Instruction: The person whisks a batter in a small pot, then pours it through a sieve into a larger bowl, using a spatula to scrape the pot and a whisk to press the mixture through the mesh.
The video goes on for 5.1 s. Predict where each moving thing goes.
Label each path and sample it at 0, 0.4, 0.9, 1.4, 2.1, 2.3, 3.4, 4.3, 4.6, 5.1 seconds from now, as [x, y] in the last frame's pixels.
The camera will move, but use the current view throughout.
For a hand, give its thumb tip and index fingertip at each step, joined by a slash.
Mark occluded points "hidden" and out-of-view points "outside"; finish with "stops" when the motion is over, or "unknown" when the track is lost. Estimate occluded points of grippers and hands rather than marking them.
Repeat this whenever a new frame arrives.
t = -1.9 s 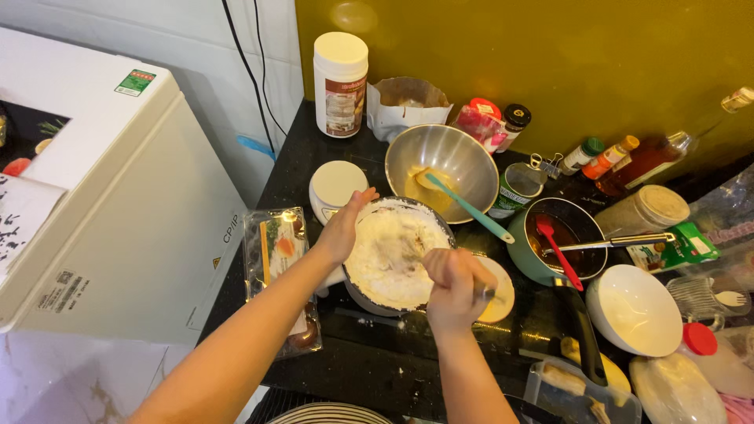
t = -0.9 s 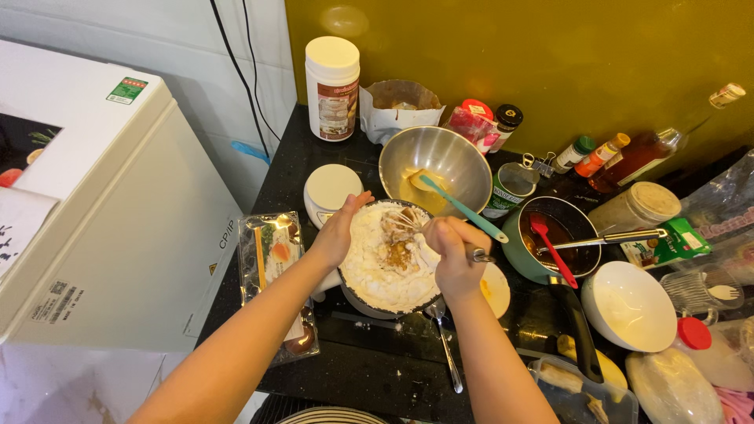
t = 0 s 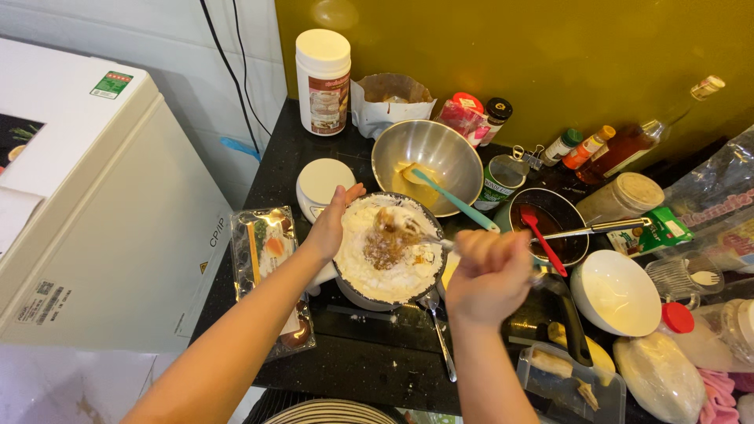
metal whisk: [441, 243] [420, 224] [377, 240] [414, 237] [425, 248] [433, 240] [432, 248] [430, 247] [439, 249] [410, 194]
left hand: [339, 185]/[363, 186] [325, 182]/[356, 185] [334, 184]/[363, 183] [339, 186]/[357, 185] [334, 190]/[353, 187] [332, 188]/[354, 186] [336, 191]/[356, 188] [336, 189]/[358, 186] [331, 188]/[357, 186] [323, 181]/[357, 182]
right hand: [526, 236]/[500, 267] [452, 188]/[447, 211] [352, 233]/[363, 246] [421, 221]/[420, 246] [473, 237]/[467, 263] [468, 255]/[466, 276] [488, 244]/[481, 273] [493, 218]/[483, 243] [510, 239]/[489, 268] [408, 151]/[405, 169]

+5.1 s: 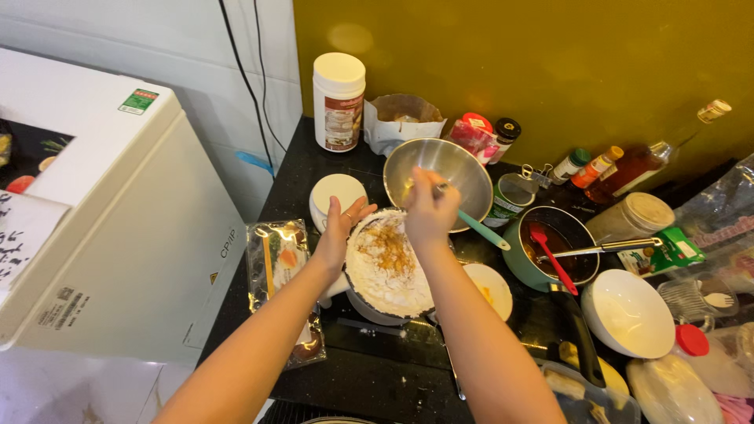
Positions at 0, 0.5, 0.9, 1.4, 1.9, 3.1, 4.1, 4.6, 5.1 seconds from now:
metal whisk: [419, 211] [379, 255] [422, 253] [420, 268] [443, 273] [446, 275] [395, 266] [431, 249] [424, 268]
right hand: [418, 169]/[415, 186] [350, 263]/[365, 277] [409, 253]/[426, 271] [461, 241]/[456, 267] [483, 275]/[479, 298] [489, 264]/[485, 292] [363, 273]/[374, 287] [422, 257]/[447, 266] [467, 242]/[465, 264]

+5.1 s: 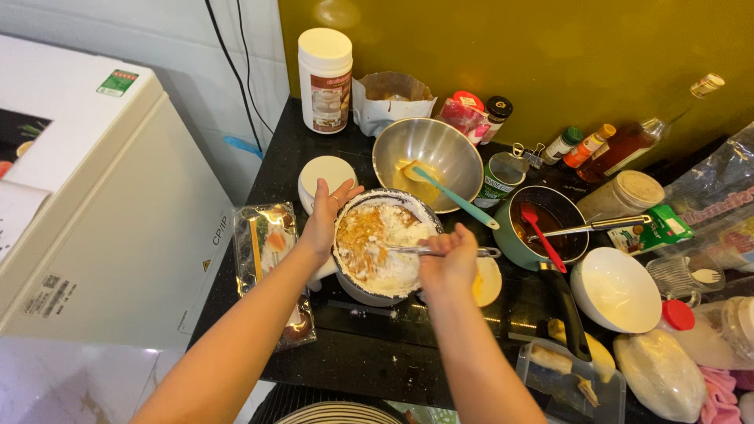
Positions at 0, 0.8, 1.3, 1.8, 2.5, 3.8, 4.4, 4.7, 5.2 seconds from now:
metal whisk: [417, 250] [427, 235] [428, 254] [438, 242] [431, 258] [417, 259] [433, 236] [414, 202] [458, 244]
left hand: [318, 178]/[354, 181] [331, 181]/[358, 181] [328, 181]/[359, 182] [327, 182]/[359, 184] [328, 181]/[358, 183] [330, 181]/[359, 182] [331, 182]/[359, 184] [337, 182]/[359, 180] [353, 210]/[363, 185]
right hand: [460, 223]/[457, 245] [421, 247]/[432, 252] [466, 222]/[465, 249] [476, 242]/[472, 266] [472, 228]/[471, 252] [451, 227]/[452, 252] [467, 223]/[476, 246] [403, 186]/[412, 202] [484, 230]/[486, 254]

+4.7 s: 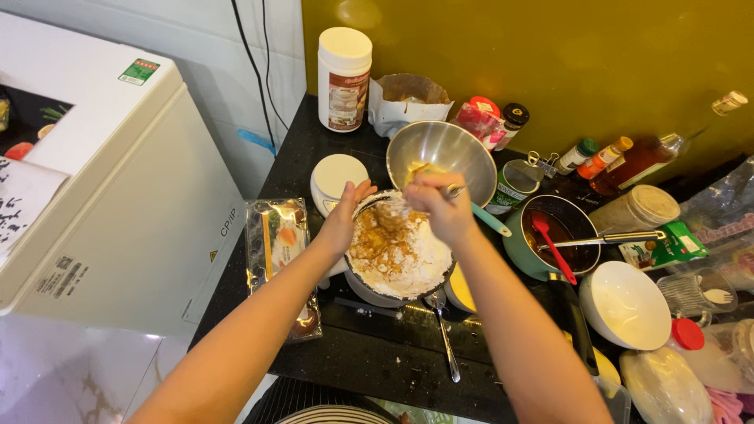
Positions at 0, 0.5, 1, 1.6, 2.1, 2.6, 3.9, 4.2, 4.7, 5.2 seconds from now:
metal whisk: [424, 205] [466, 250] [438, 257] [438, 266] [441, 274] [443, 267] [423, 257] [453, 243] [398, 255] [429, 255]
left hand: [348, 180]/[370, 180] [362, 209]/[373, 185] [356, 186]/[368, 183] [428, 291]/[377, 220] [385, 224]/[348, 181] [360, 211]/[349, 188] [340, 204]/[347, 190] [340, 205]/[348, 189] [342, 205]/[351, 190] [347, 207]/[354, 194]
right hand: [414, 189]/[422, 205] [493, 237]/[494, 261] [498, 225]/[478, 245] [451, 251]/[443, 277] [454, 256]/[448, 284] [441, 256]/[439, 284] [473, 231]/[455, 250] [521, 215]/[504, 244] [413, 242]/[411, 268] [440, 241]/[436, 269]

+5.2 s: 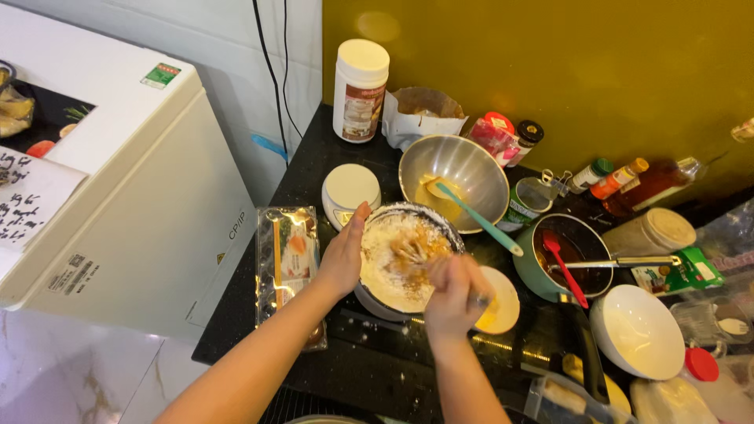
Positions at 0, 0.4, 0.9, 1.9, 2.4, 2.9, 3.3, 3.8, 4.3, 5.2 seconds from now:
metal whisk: [437, 270] [441, 267] [480, 257] [432, 261] [453, 268] [430, 273] [444, 270] [445, 225] [402, 291] [464, 294]
left hand: [356, 217]/[363, 203] [355, 218]/[362, 205] [352, 216]/[361, 203] [342, 210]/[361, 201] [342, 212]/[361, 203] [330, 204]/[357, 201] [334, 207]/[359, 202] stops
right hand: [448, 256]/[443, 284] [456, 261]/[451, 287] [550, 275]/[529, 304] [409, 254]/[422, 273] [457, 273]/[454, 281] [504, 256]/[482, 271] [501, 288]/[480, 304] [484, 189]/[472, 210] [400, 289]/[403, 305] [476, 284]/[472, 308]

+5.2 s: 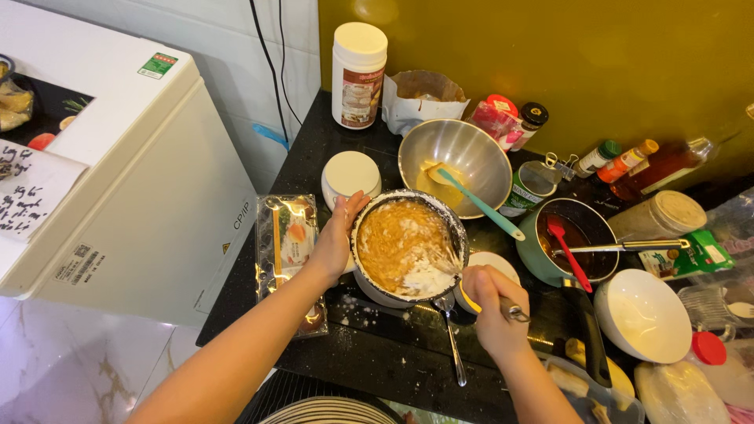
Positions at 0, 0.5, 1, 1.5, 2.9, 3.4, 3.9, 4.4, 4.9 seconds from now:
metal whisk: [467, 280] [441, 280] [409, 265] [446, 274] [393, 256] [455, 260] [434, 260] [429, 258] [473, 248]
left hand: [339, 199]/[362, 193] [341, 197]/[363, 191] [338, 197]/[363, 191] [339, 197]/[364, 192] [345, 215]/[353, 226] [394, 275]/[384, 233] [388, 222]/[375, 194] [373, 206]/[371, 186] [370, 177]/[391, 165]
right hand: [479, 270]/[474, 294] [514, 252]/[495, 273] [394, 271]/[405, 284] [507, 251]/[495, 275] [360, 260]/[381, 274] [464, 240]/[466, 265] [467, 249]/[460, 271] [459, 243]/[452, 266] [518, 235]/[505, 264]

